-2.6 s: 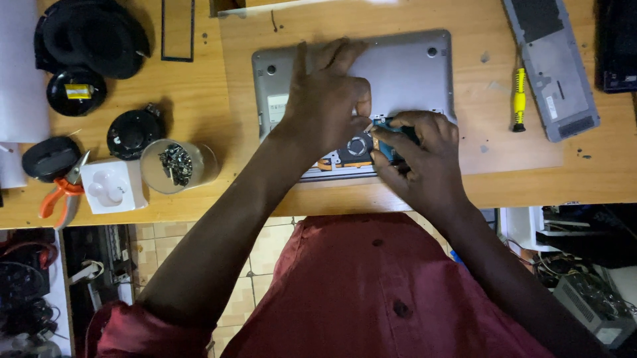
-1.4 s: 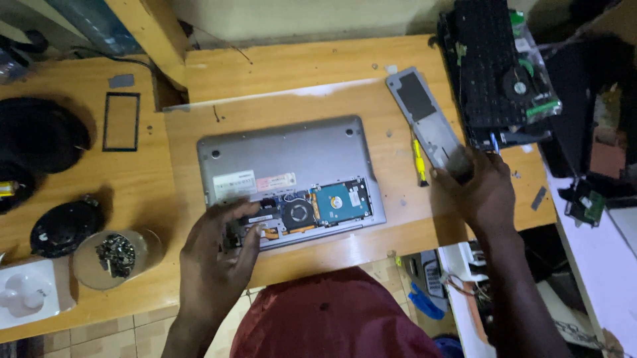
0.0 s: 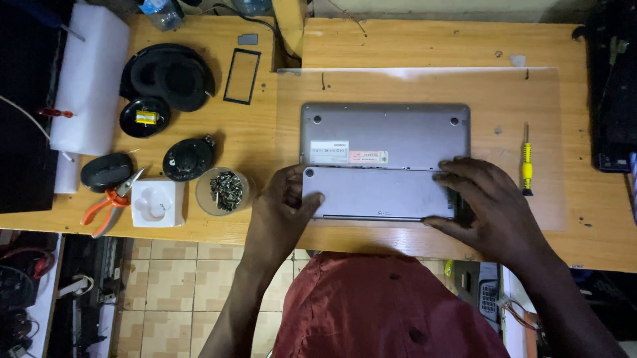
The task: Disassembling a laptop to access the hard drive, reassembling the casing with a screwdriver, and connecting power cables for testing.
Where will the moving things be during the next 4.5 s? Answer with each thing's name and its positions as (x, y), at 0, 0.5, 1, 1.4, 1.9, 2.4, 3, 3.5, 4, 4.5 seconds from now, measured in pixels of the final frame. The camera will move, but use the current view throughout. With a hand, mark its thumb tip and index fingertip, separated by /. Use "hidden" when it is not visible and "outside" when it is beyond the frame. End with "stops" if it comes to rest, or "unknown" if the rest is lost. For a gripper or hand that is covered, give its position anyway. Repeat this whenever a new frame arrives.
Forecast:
grey laptop bottom cover panel: (380, 193) (397, 166) (396, 199) (399, 192) (395, 187) (397, 190) (389, 191) stops
left hand: (321, 197)/(307, 169) (356, 159)/(319, 107) (354, 237)/(373, 177) (361, 222)/(383, 170) (376, 218)/(374, 172) (358, 184)/(363, 161) (322, 183)/(330, 164) (335, 203)/(331, 164) (336, 209)/(334, 166) (339, 202)/(335, 174)
right hand: (426, 225)/(434, 178) (429, 181)/(432, 178) (458, 208)/(503, 170) (445, 221)/(456, 187) (453, 193)/(464, 158) (461, 189)/(467, 167) (467, 183)/(467, 169) (449, 203)/(458, 165) (449, 206)/(460, 167) (452, 202)/(453, 180)

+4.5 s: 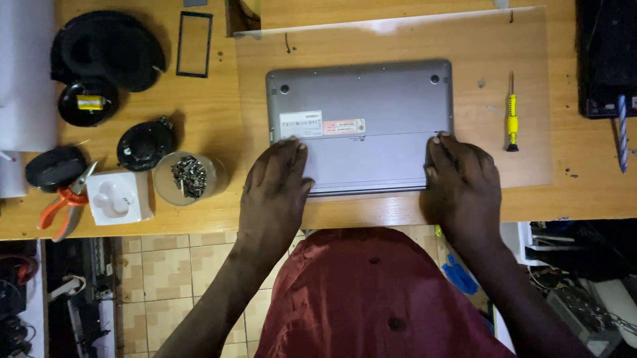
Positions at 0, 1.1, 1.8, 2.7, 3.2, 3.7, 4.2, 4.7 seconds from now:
left hand: (312, 178)/(304, 148) (313, 191)/(288, 163) (370, 197)/(354, 149) (352, 198)/(333, 151) (390, 193)/(391, 155) (358, 191)/(342, 157) (372, 191)/(351, 146) (375, 193)/(353, 148)
right hand: (433, 166)/(432, 142) (398, 191)/(426, 144) (385, 191)/(424, 143) (388, 194)/(428, 142) (392, 187)/(424, 136) (449, 199)/(435, 166) (518, 152)/(533, 137) (585, 114)/(578, 102)

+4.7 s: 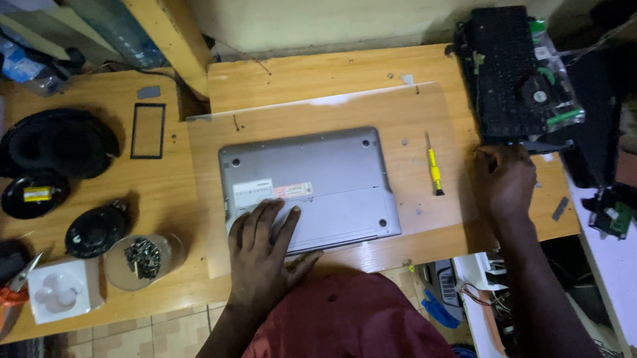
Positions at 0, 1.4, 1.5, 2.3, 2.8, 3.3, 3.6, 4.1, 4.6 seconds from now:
yellow screwdriver: (433, 167) (433, 167) (433, 167) (343, 193) (314, 192) (317, 192) (318, 192) (327, 184) (323, 192)
left hand: (322, 249)/(296, 212) (303, 226)/(300, 205) (303, 227)/(304, 204) (300, 225)/(298, 212) (296, 229)/(304, 206) (294, 228)/(304, 205) (294, 213)/(292, 202) (301, 200)/(298, 198) (312, 217)/(304, 194)
right hand: (485, 159)/(478, 150) (421, 175)/(431, 158) (429, 176)/(456, 164) (347, 192)/(342, 188) (316, 186)/(318, 183) (317, 187)/(319, 184) (321, 186)/(322, 185) (335, 176)/(337, 176) (327, 186)/(328, 184)

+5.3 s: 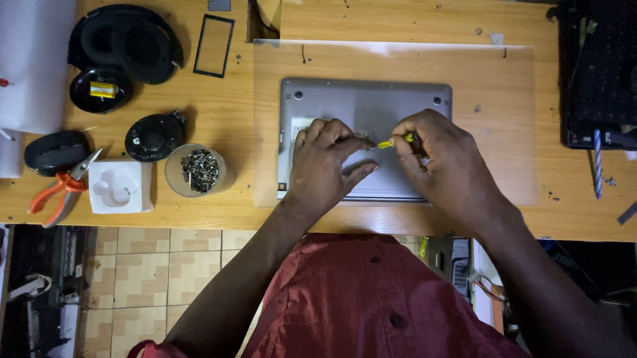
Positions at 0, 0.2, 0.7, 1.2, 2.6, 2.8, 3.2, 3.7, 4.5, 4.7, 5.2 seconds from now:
silver Samsung laptop: (366, 140) (366, 140) (366, 140) (366, 140) (366, 140) (366, 140) (366, 140) (366, 140) (366, 140) (372, 143) (379, 141)
yellow screwdriver: (394, 142) (390, 142) (377, 147) (382, 139) (386, 135) (377, 143) (387, 138) (410, 138) (552, 137) stops
left hand: (374, 166)/(367, 147) (374, 165)/(368, 146) (370, 168)/(363, 151) (359, 180)/(370, 154) (359, 181)/(371, 152) (358, 180)/(369, 153) (359, 180)/(371, 153) (361, 174)/(369, 153) (336, 141)/(274, 117) (326, 127)/(277, 117) (328, 110)/(295, 114)
right hand: (399, 139)/(400, 133) (395, 139)/(395, 136) (383, 139)/(384, 128) (393, 149)/(372, 135) (386, 150)/(375, 114) (379, 137)/(375, 123) (393, 152)/(372, 130) (406, 139)/(404, 125) (477, 145)/(478, 136) (444, 137)/(455, 138) (458, 109)/(455, 116)

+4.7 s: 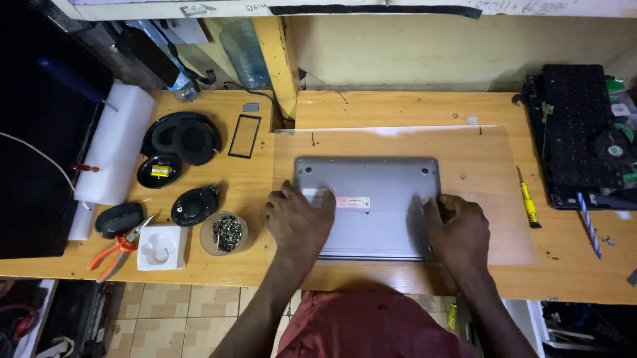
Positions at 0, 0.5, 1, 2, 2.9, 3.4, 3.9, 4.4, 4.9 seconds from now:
silver Samsung laptop: (368, 207) (372, 205) (382, 191) (371, 203) (375, 203) (379, 208) (373, 167) stops
left hand: (327, 195)/(287, 188) (324, 183)/(301, 186) (316, 202)/(307, 192) (332, 265)/(316, 194) (340, 261)/(293, 199) (324, 206)/(317, 192) (315, 63)/(309, 75) (326, 193)/(298, 166) (320, 197)/(300, 171)
right hand: (427, 201)/(440, 201) (435, 178)/(438, 183) (449, 206)/(457, 188) (432, 258)/(445, 211) (449, 214)/(444, 233) (518, 209)/(462, 241) (504, 207)/(454, 238) (444, 164)/(445, 169) (428, 158)/(449, 157)

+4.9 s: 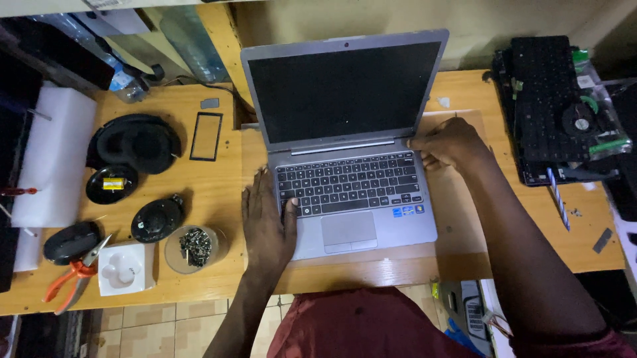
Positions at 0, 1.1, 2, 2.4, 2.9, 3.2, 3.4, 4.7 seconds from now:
left hand: (294, 199)/(269, 173) (269, 204)/(271, 234) (267, 218)/(276, 217) (267, 205)/(277, 216) (279, 216)/(270, 204) (280, 215)/(270, 201) (280, 216)/(270, 202) (313, 233)/(284, 187)
right hand: (403, 147)/(424, 144) (442, 191)/(440, 210) (450, 192)/(458, 224) (439, 205)/(456, 239) (426, 222)/(444, 237) (281, 163)/(281, 153) (280, 118)/(281, 122) (334, 155)/(344, 147)

